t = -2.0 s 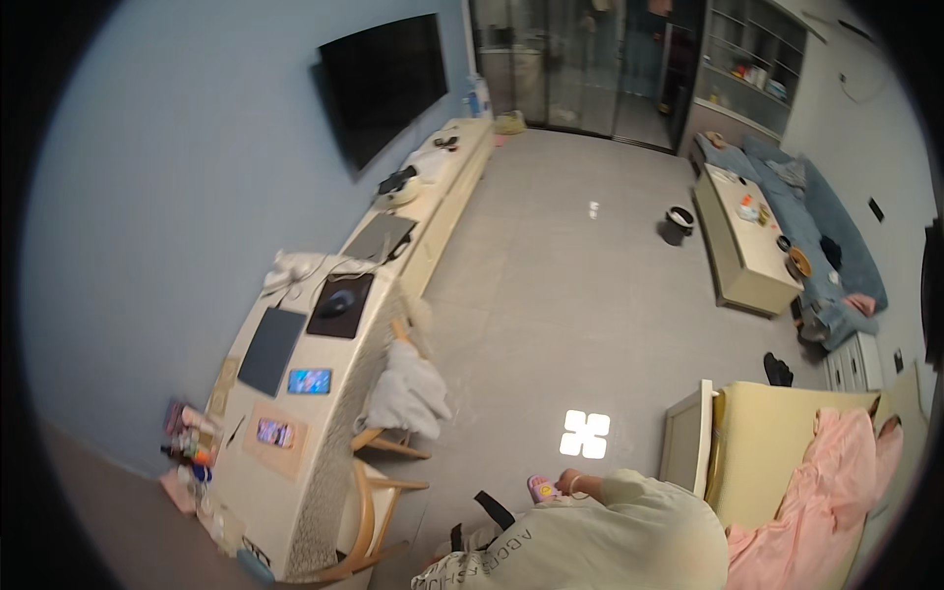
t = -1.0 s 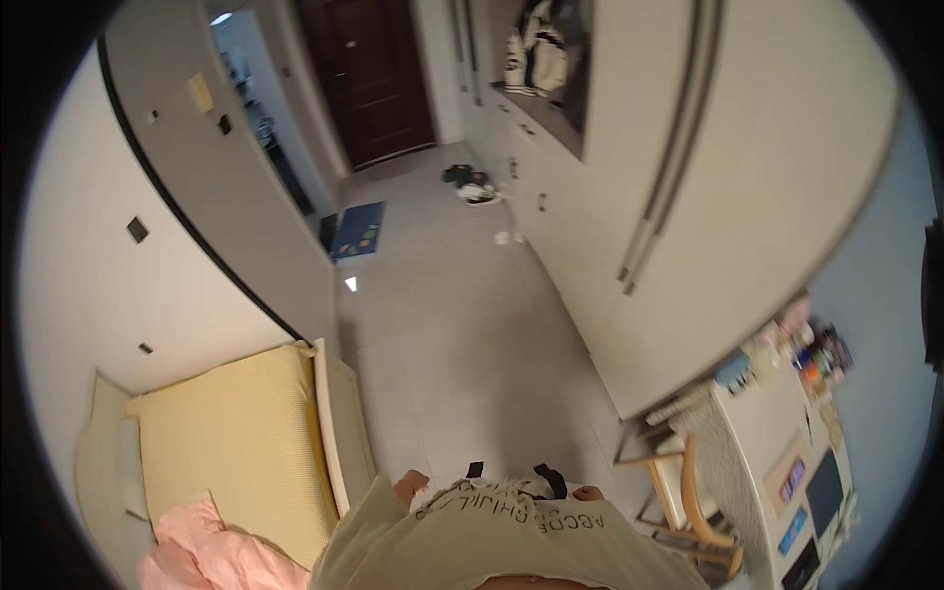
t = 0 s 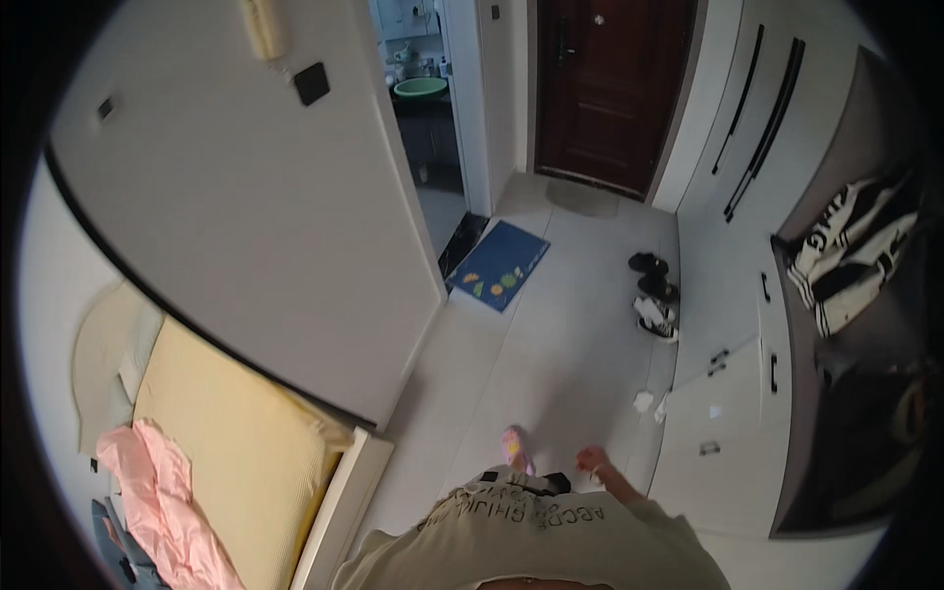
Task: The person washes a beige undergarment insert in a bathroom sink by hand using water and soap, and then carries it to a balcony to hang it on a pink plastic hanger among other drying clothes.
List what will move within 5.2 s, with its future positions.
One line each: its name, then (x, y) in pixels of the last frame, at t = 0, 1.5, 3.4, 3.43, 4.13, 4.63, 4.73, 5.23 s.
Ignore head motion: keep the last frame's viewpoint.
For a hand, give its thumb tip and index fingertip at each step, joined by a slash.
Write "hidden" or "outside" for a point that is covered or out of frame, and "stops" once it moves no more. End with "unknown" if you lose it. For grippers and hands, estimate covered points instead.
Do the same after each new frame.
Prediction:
left hand: (444, 512)/(446, 515) (428, 171)/(429, 173) (415, 77)/(418, 77) (414, 82)/(417, 81) (420, 94)/(419, 96) (420, 96)/(419, 99) (418, 98)/(416, 102) (411, 90)/(410, 90)
right hand: (576, 460)/(575, 463) (480, 170)/(480, 172) (423, 100)/(423, 101) (423, 97)/(422, 99) (425, 97)/(420, 98) (420, 101)/(418, 106) (423, 99)/(419, 103) (426, 98)/(427, 100)

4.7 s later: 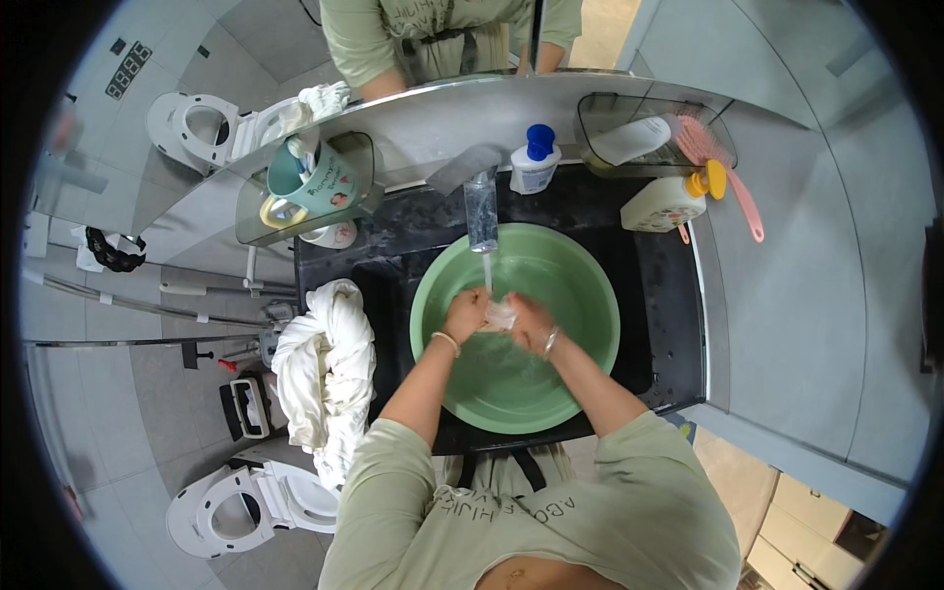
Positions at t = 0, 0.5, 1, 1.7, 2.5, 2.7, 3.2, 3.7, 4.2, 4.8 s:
beige fabric undergarment insert: (499, 316) (522, 325) (520, 335) (542, 308) (526, 301) (523, 301) (522, 318) (518, 305) (505, 327) (506, 339)
left hand: (490, 290)/(492, 303) (496, 325)/(487, 319) (494, 332)/(485, 325) (482, 298)/(476, 304) (506, 314)/(501, 313) (537, 311)/(528, 304) (517, 300)/(513, 308) (494, 294)/(482, 288) (492, 294)/(482, 291) (499, 294)/(490, 305)
right hand: (514, 292)/(505, 305) (544, 308)/(541, 300) (532, 340)/(531, 333) (553, 283)/(558, 277) (533, 282)/(519, 285) (521, 287)/(506, 287) (521, 300)/(511, 299) (528, 299)/(527, 294) (512, 306)/(505, 314) (506, 306)/(492, 317)

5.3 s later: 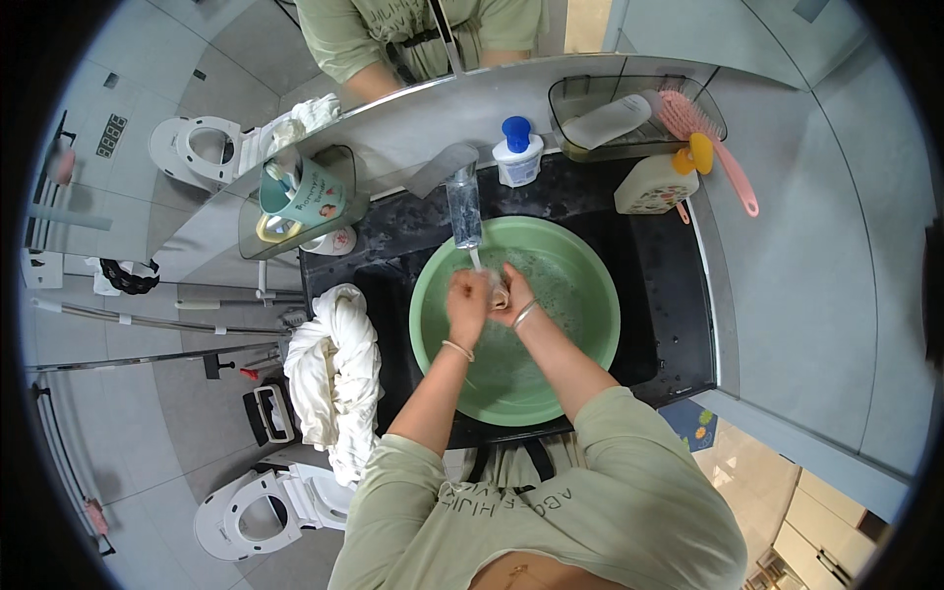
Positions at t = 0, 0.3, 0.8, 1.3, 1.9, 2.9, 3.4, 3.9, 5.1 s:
beige fabric undergarment insert: (497, 294) (488, 285) (452, 267) (489, 280) hidden (499, 289) (481, 276) hidden (479, 264)
left hand: (483, 270)/(483, 285) (496, 254)/(487, 274) (423, 252)/(419, 243) (470, 255)/(470, 245) (512, 250)/(499, 257) (445, 273)/(445, 281) (463, 281)/(462, 265) (506, 260)/(493, 278) (512, 262)/(500, 268)
right hand: (504, 263)/(485, 268) (484, 261)/(474, 276) (464, 242)/(445, 255) (506, 272)/(483, 259) (499, 246)/(480, 248) (536, 260)/(520, 263) (515, 249)/(501, 243) (497, 252)/(482, 257) (494, 243)/(474, 244)

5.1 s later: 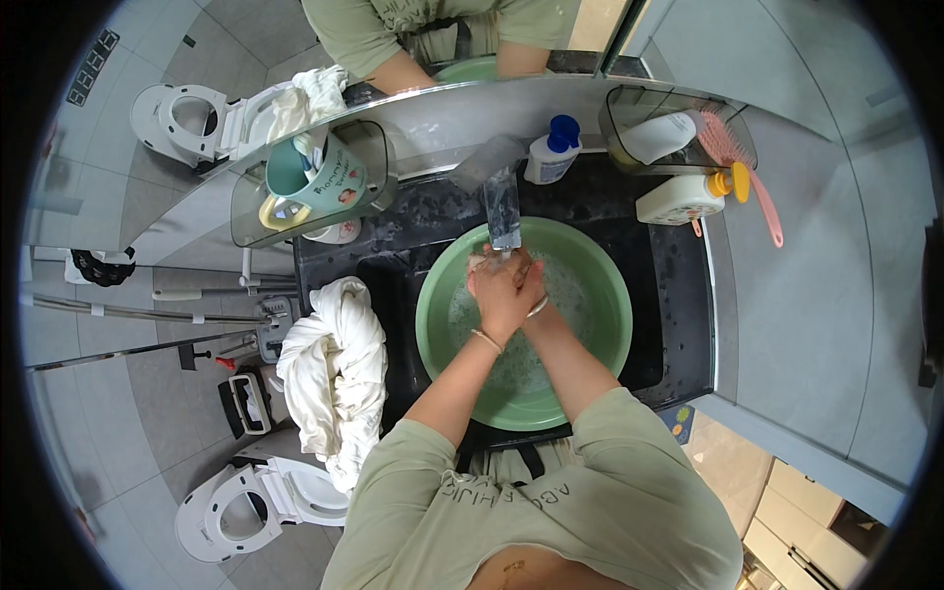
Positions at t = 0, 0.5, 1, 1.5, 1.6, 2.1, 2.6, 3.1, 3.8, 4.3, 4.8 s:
beige fabric undergarment insert: (497, 263) (515, 275) (509, 303) (498, 282) (488, 278) (502, 286) (518, 295) (508, 296) (509, 275) (512, 265) (513, 273)
left hand: (535, 263)/(521, 268) (482, 270)/(483, 269) (508, 299)/(507, 265) (477, 264)/(464, 244) (480, 260)/(469, 244) (529, 255)/(517, 264) (504, 297)/(503, 266) (494, 296)/(495, 263) (482, 259)/(490, 262) (510, 253)/(509, 255) (541, 274)/(522, 266)
right hand: (511, 241)/(492, 241) (552, 256)/(541, 252) (518, 309)/(509, 295) (518, 273)/(501, 261) (518, 268)/(496, 263) (513, 243)/(497, 247) (559, 273)/(561, 266) (548, 297)/(536, 280) (531, 256)/(511, 254) (507, 260)/(488, 250) (525, 254)/(503, 253)

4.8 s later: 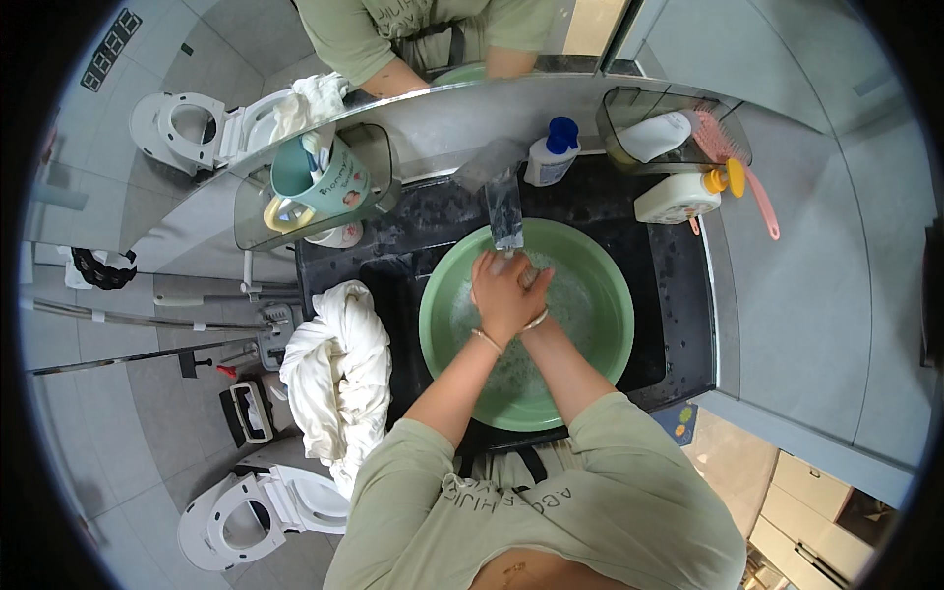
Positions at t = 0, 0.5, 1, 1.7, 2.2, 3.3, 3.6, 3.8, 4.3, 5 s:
beige fabric undergarment insert: (516, 273) (507, 280) (522, 274) (506, 273) hidden (511, 279) (525, 317) (539, 326) (537, 328) (595, 323)
left hand: (544, 273)/(525, 265) (509, 248)/(509, 248) (477, 287)/(474, 268) (504, 264)/(500, 255) (528, 258)/(513, 266) (494, 222)/(479, 184) (499, 264)/(483, 223) (552, 336)/(545, 309) (568, 316)/(549, 327) (502, 323)/(468, 289)
right hand: (528, 255)/(506, 254) (516, 256)/(502, 262) (567, 278)/(576, 267) (534, 254)/(517, 251) (515, 255)/(494, 254) (524, 255)/(499, 257) (542, 290)/(515, 290) (537, 302)/(512, 303) (540, 308)/(522, 305) (593, 312)/(595, 291)

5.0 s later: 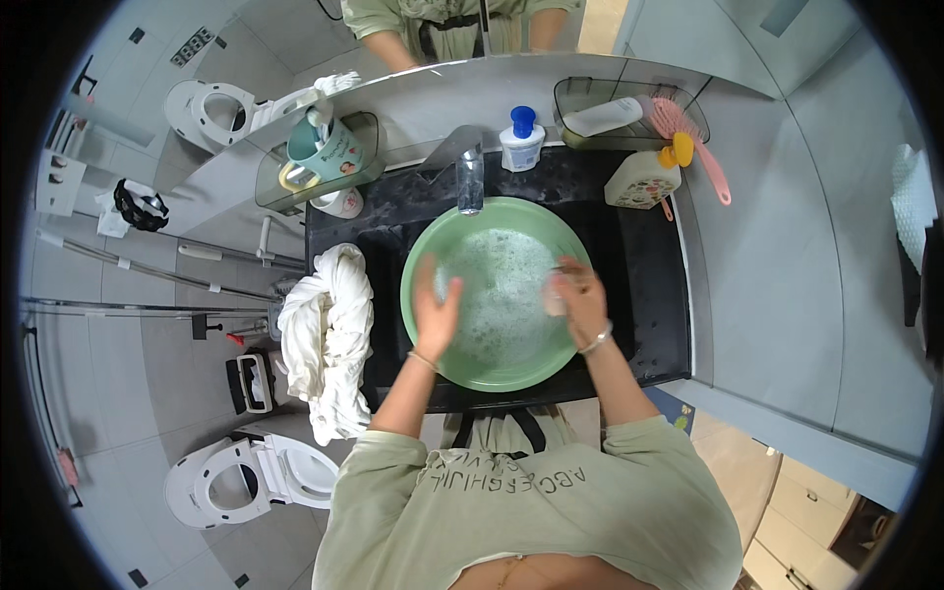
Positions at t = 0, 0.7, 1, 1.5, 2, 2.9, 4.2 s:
beige fabric undergarment insert: (556, 292) (613, 302) (586, 322) (632, 401) (757, 506) (790, 551) outside
left hand: (468, 286)/(441, 256) (424, 301)/(417, 293) (458, 313)/(442, 283) (623, 385)/(620, 380) (757, 488)/(764, 475) (791, 554)/(790, 555) outside
right hand: (553, 280)/(558, 263) (620, 279)/(614, 278) (608, 304)/(588, 300) (648, 422)/(661, 391) (770, 518)/(770, 514) (784, 559)/(781, 559) outside

